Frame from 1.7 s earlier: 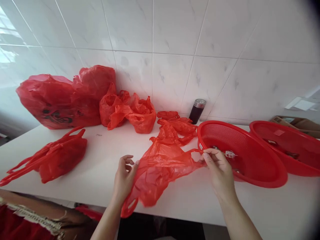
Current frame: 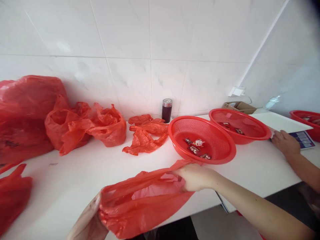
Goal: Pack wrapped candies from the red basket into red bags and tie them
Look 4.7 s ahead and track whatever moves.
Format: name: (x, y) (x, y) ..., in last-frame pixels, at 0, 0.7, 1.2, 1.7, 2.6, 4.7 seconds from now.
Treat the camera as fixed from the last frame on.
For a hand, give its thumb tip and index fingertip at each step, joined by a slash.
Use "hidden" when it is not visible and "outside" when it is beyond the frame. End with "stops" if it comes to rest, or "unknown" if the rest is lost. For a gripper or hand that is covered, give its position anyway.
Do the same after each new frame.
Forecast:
red plastic bag: (142, 202) (159, 200) (158, 193) (155, 185) (150, 182) (151, 201)
handful of wrapped candies: (194, 145) (195, 149) (190, 134) (154, 179) (158, 175) (147, 187)
dark red wrapped candy: (206, 157) (206, 157) (206, 157) (206, 157) (204, 156) (153, 192)
left hand: (105, 197)/(109, 191) (123, 188)/(123, 185) (128, 186)/(128, 176) (131, 187)/(129, 171) (120, 188)/(103, 177) (107, 209)/(111, 196)
right hand: (183, 188)/(167, 178) (198, 157)/(186, 141) (187, 139)/(183, 133) (157, 190)/(150, 181) (209, 161)/(203, 158) unknown

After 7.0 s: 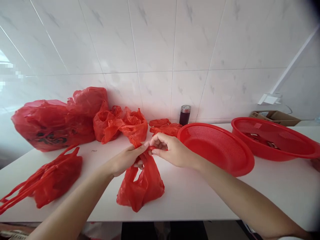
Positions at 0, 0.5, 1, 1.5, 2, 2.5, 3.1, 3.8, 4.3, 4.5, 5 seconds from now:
red plastic bag: (141, 185) (155, 168) (146, 181) (141, 176) (151, 173) (151, 170) (152, 171) (152, 167) (151, 171) (122, 172) (70, 184)
left hand: (148, 143)/(148, 157) (141, 161)/(149, 163) (138, 163)/(142, 166) (127, 168)/(130, 174) (139, 160)/(141, 166) (144, 158)/(143, 162) (143, 162)/(144, 161) (129, 160)/(130, 162) (151, 161)/(149, 163) (126, 157)/(123, 162) (74, 166)/(67, 170)
right hand: (154, 153)/(152, 150) (152, 146)/(146, 148) (156, 154)/(156, 159) (156, 152)/(154, 156) (159, 151)/(157, 154) (159, 154)/(160, 157) (160, 155)/(160, 157) (171, 147)/(168, 149) (172, 148)/(172, 147) (168, 149)/(170, 146) (163, 152)/(165, 150)

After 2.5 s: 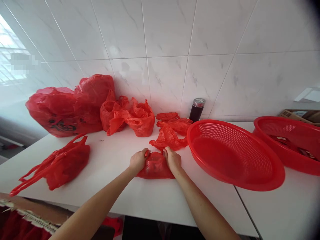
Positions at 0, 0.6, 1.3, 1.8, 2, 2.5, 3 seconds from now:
red plastic bag: (155, 167) (156, 167) (156, 166) (155, 171) (123, 170) (74, 173) (72, 170)
left hand: (148, 153)/(148, 156) (147, 156)/(148, 155) (133, 155)/(133, 156) (156, 159)/(153, 160) (129, 153)/(126, 157) (80, 155)/(74, 158) (104, 172)/(106, 170)
right hand: (165, 150)/(165, 153) (166, 151)/(166, 153) (178, 145)/(175, 146) (180, 147)/(179, 145) (175, 147)/(178, 144) (170, 150)/(171, 147) (168, 151)/(170, 148)

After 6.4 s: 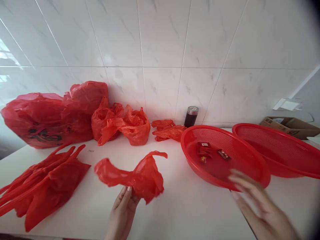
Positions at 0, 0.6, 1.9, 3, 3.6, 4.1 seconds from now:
red plastic bag: (138, 177) (149, 182) (160, 195) (148, 211) (178, 216) (177, 213)
left hand: (132, 186)/(135, 186) (121, 189)/(123, 187) (152, 202)/(134, 181) (117, 214)/(120, 205) (139, 197)/(156, 195) (143, 194)/(153, 185)
right hand: (234, 197)/(231, 179) (184, 178)/(180, 179) (166, 211)/(158, 215) (179, 221)/(167, 183) (205, 166)/(196, 145) (206, 160)/(203, 155)

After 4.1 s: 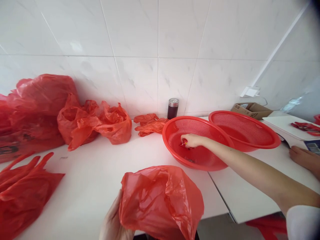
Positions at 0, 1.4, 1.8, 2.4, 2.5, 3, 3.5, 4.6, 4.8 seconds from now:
red plastic bag: (160, 202) (155, 199) (155, 201) (155, 204) (155, 204) (155, 197) (152, 197) (128, 184) (129, 166)
red and gold wrapped candies: (184, 143) (164, 193) (164, 195) (163, 197) (164, 199) (167, 194) (167, 192) hidden hidden
red and white wrapped candies: hidden hidden (191, 150) (156, 177) (151, 181) (148, 178) (148, 175) hidden hidden
dark red wrapped candy: (202, 142) (202, 142) (202, 142) (202, 142) (202, 142) (199, 141) (170, 150) hidden hidden

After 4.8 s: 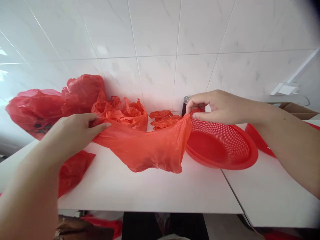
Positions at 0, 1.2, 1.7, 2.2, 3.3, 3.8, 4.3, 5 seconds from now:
red plastic bag: (150, 148) (133, 170) (137, 169) (135, 181) (139, 163) (140, 161) (141, 156) (148, 156)
left hand: (110, 127)/(94, 133) (137, 132)/(140, 147) (132, 155)/(140, 155) (122, 161)/(130, 163) (127, 159)/(135, 152) (130, 156)/(137, 149) (125, 152)/(127, 160) (149, 154)/(148, 148)
right hand: (194, 119)/(192, 119) (142, 141)/(142, 137) (140, 136)/(133, 138) (149, 149)/(149, 154) (152, 148)/(155, 148) (154, 148)/(155, 148) (160, 141)/(160, 147) (162, 140)/(159, 143)

